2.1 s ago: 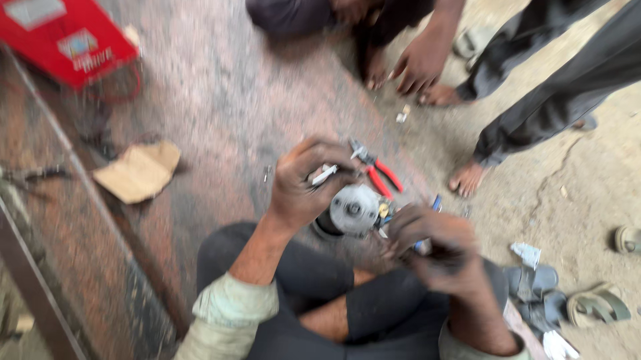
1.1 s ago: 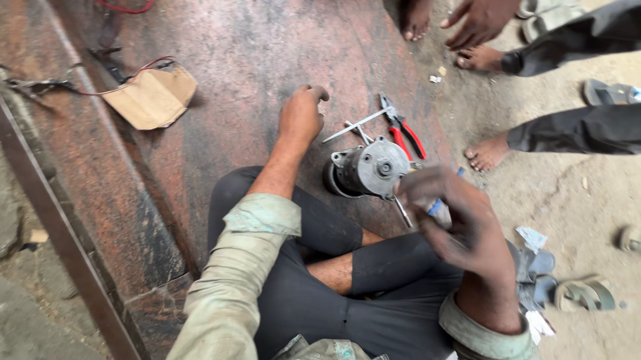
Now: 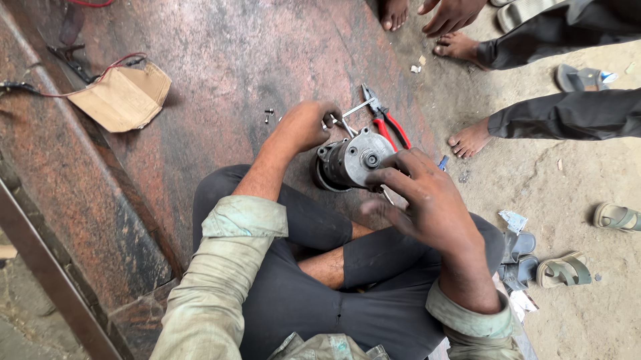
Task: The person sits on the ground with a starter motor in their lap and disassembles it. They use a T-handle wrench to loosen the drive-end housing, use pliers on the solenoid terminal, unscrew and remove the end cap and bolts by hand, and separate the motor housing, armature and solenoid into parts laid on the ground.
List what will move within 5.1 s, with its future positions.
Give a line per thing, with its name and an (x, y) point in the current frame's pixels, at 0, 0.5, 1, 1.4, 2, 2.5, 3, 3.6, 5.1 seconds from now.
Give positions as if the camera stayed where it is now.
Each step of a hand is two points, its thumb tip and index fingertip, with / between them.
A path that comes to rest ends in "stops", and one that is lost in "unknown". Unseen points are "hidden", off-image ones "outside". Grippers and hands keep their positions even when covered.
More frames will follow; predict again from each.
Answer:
red-handled pliers: (383, 117) (383, 117) (383, 117) (383, 117) (383, 117) (370, 111) (406, 124) (385, 181) (354, 227)
long dark through bolt: hidden hidden hidden (394, 189) (403, 86) (303, 153) stops
left hand: (324, 130)/(336, 118) (322, 138)/(325, 132) (332, 122)/(334, 115) (360, 189)/(359, 168) (350, 107)/(346, 96) (256, 110)/(253, 109) (339, 173)/(352, 112) (360, 184)/(346, 120) (371, 192)/(375, 127)
right hand: (371, 213)/(374, 184) (386, 223)/(371, 207) (375, 199)/(378, 183) (374, 191)/(383, 176) (421, 106)/(427, 105) (368, 129)/(382, 113) (402, 128)/(403, 134) (395, 161)/(392, 153) (352, 228)/(350, 212)

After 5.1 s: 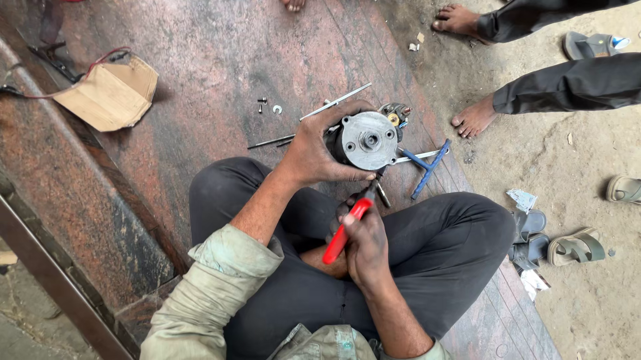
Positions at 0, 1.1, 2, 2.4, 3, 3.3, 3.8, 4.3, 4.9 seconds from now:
red-handled pliers: (355, 215) (349, 218) (343, 222) (348, 225) (357, 192) (348, 191) (354, 187) stops
round silver end cap: (370, 141) (371, 142) (373, 139) (344, 104) (267, 99) (268, 103) (256, 121) stops
black motor housing with square brush plate: (343, 145) (340, 146) (340, 143) (357, 144) stops
left hand: (370, 178)/(370, 110) (372, 179)/(374, 112) (379, 181)/(380, 106) (349, 154)/(342, 72) (282, 108)/(252, 87) (277, 114)/(247, 83) (366, 193)/(370, 116) (375, 172)/(376, 121) (377, 171)/(380, 125)
right hand: (353, 216)/(351, 200) (342, 221)/(343, 202) (334, 227)/(336, 209) (336, 240)/(340, 218) (372, 199)/(359, 185) (365, 198)/(355, 185) (402, 133)/(405, 126) (399, 147)/(396, 138) (390, 161)/(379, 140)

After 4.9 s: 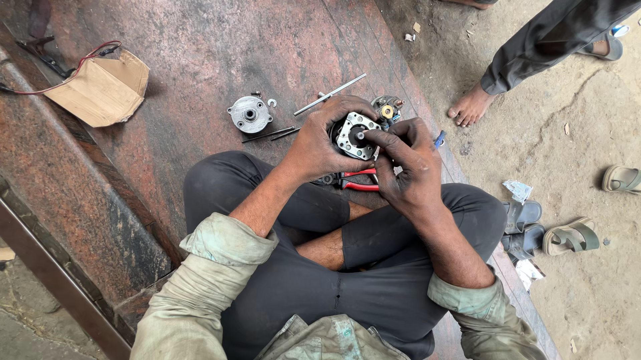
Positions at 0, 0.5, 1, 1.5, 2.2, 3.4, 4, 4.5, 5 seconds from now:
left hand: (370, 163)/(373, 117) (367, 171)/(372, 112) (366, 165)/(366, 106) (361, 167)/(368, 111) (369, 165)/(370, 115) (371, 160)/(358, 105) (366, 163)/(349, 87) (367, 161)/(338, 87) (375, 187)/(341, 80)
right hand: (384, 153)/(371, 132) (384, 147)/(366, 124) (379, 145)/(371, 124) (382, 137)/(375, 123) (382, 125)/(383, 113) (378, 145)/(380, 108) (380, 137)/(383, 111) (371, 139)/(385, 101) (374, 148)/(382, 107)

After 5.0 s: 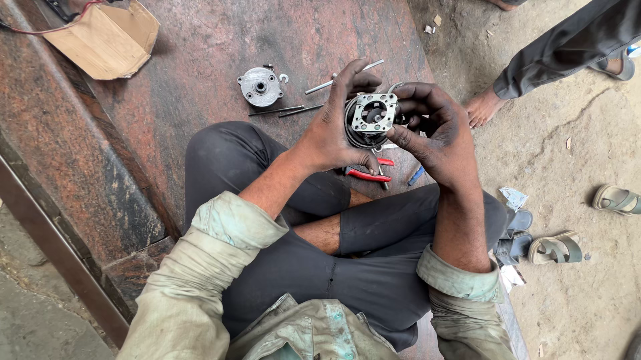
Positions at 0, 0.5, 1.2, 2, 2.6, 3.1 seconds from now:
black motor housing with square brush plate: (371, 117) (373, 117) (387, 111) (309, 151) (275, 79) (312, 19)
starter drive housing with armature and solenoid: hidden hidden (409, 113) (369, 128) (345, 132) (349, 130)
left hand: (381, 176)/(362, 60) (389, 146)/(377, 95) (397, 154)/(386, 79) (342, 156)/(311, 94) (305, 87)/(268, 40) (331, 52)/outside
right hand: (386, 135)/(399, 94) (381, 134)/(400, 91) (430, 76)/(393, 80) (442, 74)/(399, 80) (376, 136)/(377, 117) (426, 95)/(422, 97)

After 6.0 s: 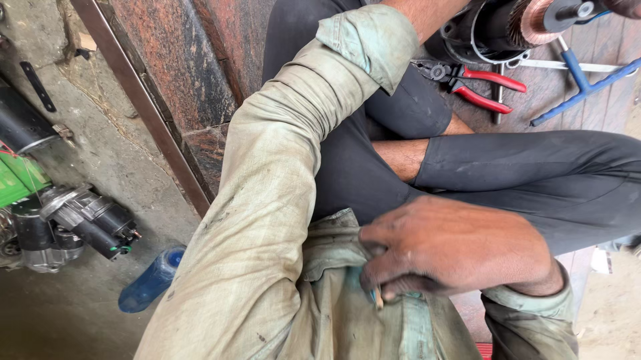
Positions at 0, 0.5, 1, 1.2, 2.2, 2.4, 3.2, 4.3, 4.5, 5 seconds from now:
starter drive housing with armature and solenoid: hidden (502, 24) (486, 30) (489, 29) (536, 17) (533, 19) (463, 37) (506, 24) stops
blue T-handle socket wrench: (571, 62) (571, 62) (571, 62) (571, 62) (571, 62) (571, 62) (571, 62) (551, 54) (550, 45) outside
small tan stick: (379, 297) (486, 194) (506, 98) (578, 78) outside outside stops
right hand: (384, 308)/(373, 287) (492, 222)/(489, 211) (513, 111)/(540, 89) (584, 78)/(614, 59) outside outside (552, 48)/(584, 23) (540, 47)/(556, 35) (531, 51)/(558, 39) outside

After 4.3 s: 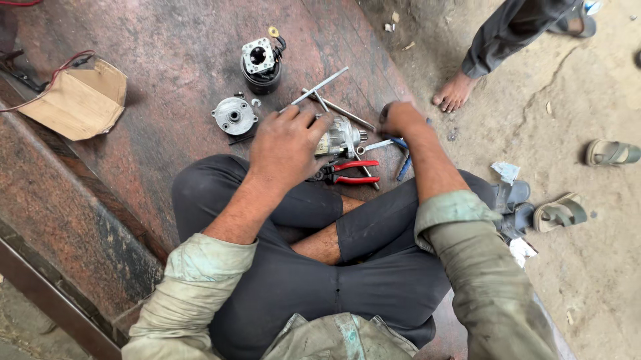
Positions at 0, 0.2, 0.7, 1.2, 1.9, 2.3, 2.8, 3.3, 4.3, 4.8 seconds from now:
blue T-handle socket wrench: (386, 134) (383, 129) (439, 114) (465, 115) (433, 110) (430, 107) (430, 107) (431, 109) (416, 117) (409, 111)
left hand: (321, 157)/(328, 116) (326, 154)/(332, 115) (338, 159)/(335, 116) (336, 156)/(333, 119) (333, 159)/(335, 114) (334, 160)/(333, 116) (333, 159)/(335, 115) (335, 158)/(339, 116) (335, 164)/(335, 119) (326, 157)/(332, 121)
right hand: (377, 132)/(382, 123) (375, 136)/(385, 124) (468, 121)/(449, 104) (513, 75)/(530, 79) (515, 65)/(503, 79) (504, 65)/(492, 79) (502, 70)/(490, 84) (503, 69)/(493, 82) (461, 97)/(471, 115) (448, 82)/(453, 99)

